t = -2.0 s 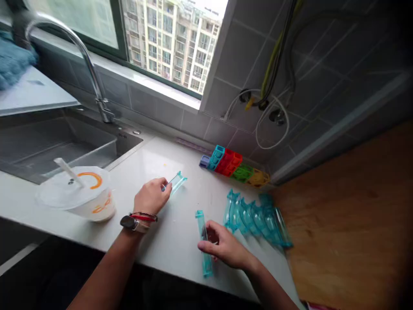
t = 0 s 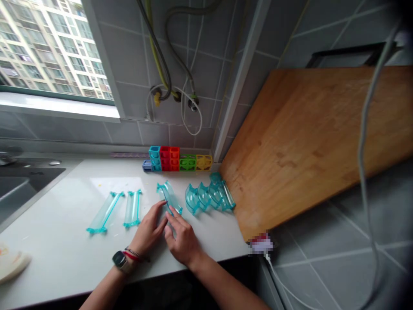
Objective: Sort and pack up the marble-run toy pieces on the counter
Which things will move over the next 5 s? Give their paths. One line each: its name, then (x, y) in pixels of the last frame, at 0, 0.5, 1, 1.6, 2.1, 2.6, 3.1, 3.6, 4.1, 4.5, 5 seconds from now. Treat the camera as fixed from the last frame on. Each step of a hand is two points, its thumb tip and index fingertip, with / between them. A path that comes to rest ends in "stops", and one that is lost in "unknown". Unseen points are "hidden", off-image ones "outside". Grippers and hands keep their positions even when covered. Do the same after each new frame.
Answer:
straight teal track piece: (167, 199) (160, 208) (164, 222) (155, 223) (150, 219) (154, 213) (160, 208) (156, 203) (141, 203) (136, 211) (136, 211)
straight teal track piece: (172, 197) (166, 207) (171, 220) (174, 220) (175, 212) (175, 209) (175, 208) (174, 207) (157, 204) (150, 205) (150, 205)
curved teal track piece: (191, 199) (191, 199) (191, 199) (191, 199) (191, 199) (191, 199) (191, 199) (191, 199) (191, 199) (191, 199) (189, 208)
curved teal track piece: (195, 198) (195, 198) (195, 198) (195, 198) (195, 198) (195, 198) (195, 198) (195, 198) (195, 198) (195, 198) (193, 207)
left hand: (167, 216)/(168, 203) (166, 215)/(161, 210) (168, 223)/(164, 211) (159, 225)/(155, 216) (156, 227)/(158, 222) (164, 215)/(161, 213) (168, 218)/(168, 209) (167, 228)/(167, 224) (160, 223)/(158, 223) (172, 222)/(176, 214) (182, 221)/(187, 216)
right hand: (168, 233)/(165, 213) (172, 226)/(169, 215) (171, 223)/(174, 215) (175, 229)/(177, 210) (168, 235)/(176, 212) (173, 230)/(173, 213) (175, 227)/(173, 222) (175, 229)/(172, 225) (175, 233)/(171, 233) (189, 215)/(185, 206) (193, 221)/(187, 218)

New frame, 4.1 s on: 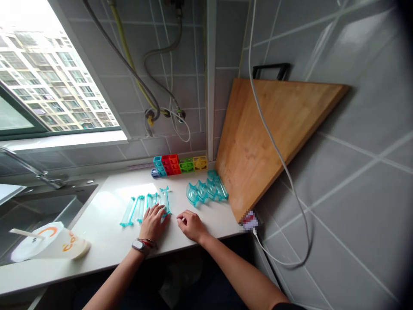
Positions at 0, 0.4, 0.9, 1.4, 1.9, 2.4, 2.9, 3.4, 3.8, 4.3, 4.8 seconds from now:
curved teal track piece: (191, 194) (191, 194) (189, 201) (181, 200) (112, 193) (117, 209) stops
curved teal track piece: (194, 193) (194, 193) (192, 200) (187, 198) (175, 189) (175, 196) (170, 198) stops
curved teal track piece: (201, 192) (201, 192) (201, 192) (201, 192) (201, 192) (201, 192) (191, 193) (182, 194) (184, 194) (180, 191) (179, 189)
curved teal track piece: (204, 191) (204, 191) (204, 191) (204, 191) (204, 191) (204, 191) (194, 191) (184, 191) (186, 192) (181, 187) (194, 181)
left hand: (168, 215)/(167, 215) (176, 212)/(178, 206) (183, 211)/(186, 207) (181, 209)/(176, 195) (124, 196)/(123, 189) (123, 212)/(123, 205) (133, 198)/(133, 192) (184, 219)/(184, 206) (182, 213)/(182, 202) (179, 188)/(177, 183) (182, 192)/(182, 185)
right hand: (179, 220)/(176, 221) (188, 206)/(185, 200) (192, 210)/(187, 208) (190, 211)/(190, 213) (175, 196)/(175, 199) (175, 202)/(175, 205) (179, 192)/(179, 191) (184, 199)/(179, 195) (185, 197)/(183, 188) (184, 188)/(182, 184) (190, 184)/(191, 180)

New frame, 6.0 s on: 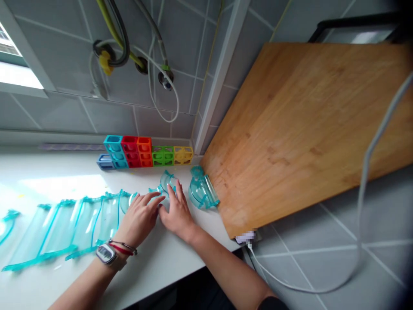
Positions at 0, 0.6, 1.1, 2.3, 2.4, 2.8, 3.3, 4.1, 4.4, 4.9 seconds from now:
curved teal track piece: (157, 194) (175, 201) (177, 207) (159, 177) (173, 175) (131, 170) (96, 177) (38, 189) stops
curved teal track piece: (167, 182) (167, 184) (167, 184) (169, 195) (168, 193) (167, 185) (166, 184) (164, 185) (155, 188) (152, 187)
left hand: (155, 208)/(165, 198) (171, 216)/(181, 214) (174, 221)/(183, 220) (150, 201)/(156, 201) (161, 202)/(164, 203) (132, 188)/(139, 188) (74, 175)/(71, 168) (111, 204)/(122, 193) (113, 214)/(122, 201) (137, 228)/(143, 215)
right hand: (161, 207)/(167, 186) (240, 265)/(243, 250) (232, 261)/(242, 243) (167, 192)/(159, 189) (166, 196)/(158, 193) (165, 198)/(161, 189) (164, 198)/(163, 190) (164, 196)/(162, 192) (156, 199)/(158, 197) (154, 201)/(156, 198)

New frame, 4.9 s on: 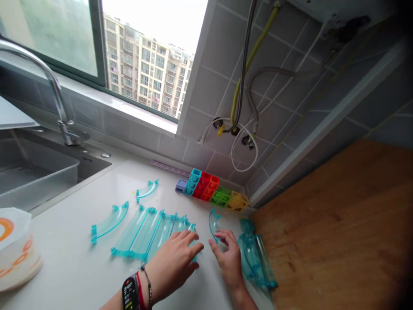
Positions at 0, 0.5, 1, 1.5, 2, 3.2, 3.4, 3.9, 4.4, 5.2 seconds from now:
curved teal track piece: (248, 257) (248, 257) (246, 256) (226, 256) (201, 232) (174, 200) stops
curved teal track piece: (254, 257) (254, 257) (251, 249) (233, 255) (233, 256) (216, 280) (216, 280) (215, 271) (219, 282) (219, 282)
straight teal track piece: (263, 260) (263, 260) (263, 260) (263, 260) (263, 260) (263, 260) (263, 260) (263, 260) (257, 255) (236, 268)
straight teal track piece: (268, 260) (268, 260) (268, 260) (268, 260) (268, 260) (268, 260) (268, 260) (268, 260) (261, 254) (247, 263)
left hand: (196, 265)/(204, 252) (198, 261)/(203, 256) (204, 262)/(205, 263) (223, 279)/(219, 261) (204, 248)/(199, 238) (174, 206)/(176, 193) (180, 206)/(180, 194) unknown
right hand: (212, 240)/(213, 237) (216, 249)/(217, 234) (245, 257)/(245, 257) (240, 271)/(238, 279) (235, 275)/(237, 287) (232, 284)/(225, 291) (232, 283)/(226, 291) (236, 286)/(229, 290) (253, 262)/(262, 249) (251, 285)/(254, 292)

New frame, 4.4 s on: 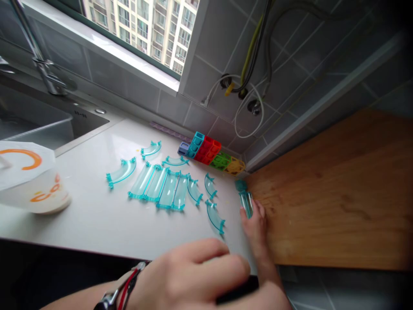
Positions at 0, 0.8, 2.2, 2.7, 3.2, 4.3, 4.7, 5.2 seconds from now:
straight teal track piece: (245, 204) (234, 207) (131, 140) (127, 143) (124, 146) stops
straight teal track piece: (249, 203) (243, 206) (237, 201) stops
blue slotted block: (184, 148) (184, 148) (184, 148) (184, 148) (181, 144) (154, 162) (104, 209) (104, 207)
right hand: (243, 207)/(251, 199) (243, 214)/(244, 220) (231, 209)/(228, 212) (230, 210)/(226, 216) (229, 211)/(226, 216) (231, 211)/(227, 216) (235, 210)/(231, 215) (237, 208)/(234, 214)

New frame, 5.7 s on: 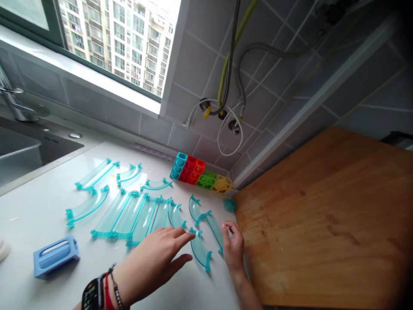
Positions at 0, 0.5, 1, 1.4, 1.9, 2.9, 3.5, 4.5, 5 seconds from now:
pair of yellow cubes: (220, 183) (220, 183) (218, 184) (221, 187) (179, 198) (160, 212) (158, 223) (151, 209) (155, 210)
yellow cube: (228, 183) (227, 181) (226, 180) (225, 178) (199, 189) (216, 203) (197, 214) (225, 203) (226, 218)
yellow cube: (225, 189) (226, 190) (226, 190) (226, 191) (194, 212) (210, 225) (186, 240) (169, 229) (169, 229)
left hand: (190, 256)/(196, 243) (183, 240)/(186, 229) (183, 237)/(185, 228) (183, 232)/(186, 224) (178, 203)/(171, 183) (155, 193)/(175, 203) (156, 199)/(180, 206) (146, 193)/(164, 196) (149, 194)/(165, 196)
right hand: (226, 222)/(222, 224) (214, 180)/(216, 173) (217, 184)/(218, 177) (220, 176)/(223, 173) (198, 188)/(204, 174) (221, 203)/(207, 196) (203, 210)/(195, 204) (228, 202)/(226, 200) (222, 217)/(227, 210)

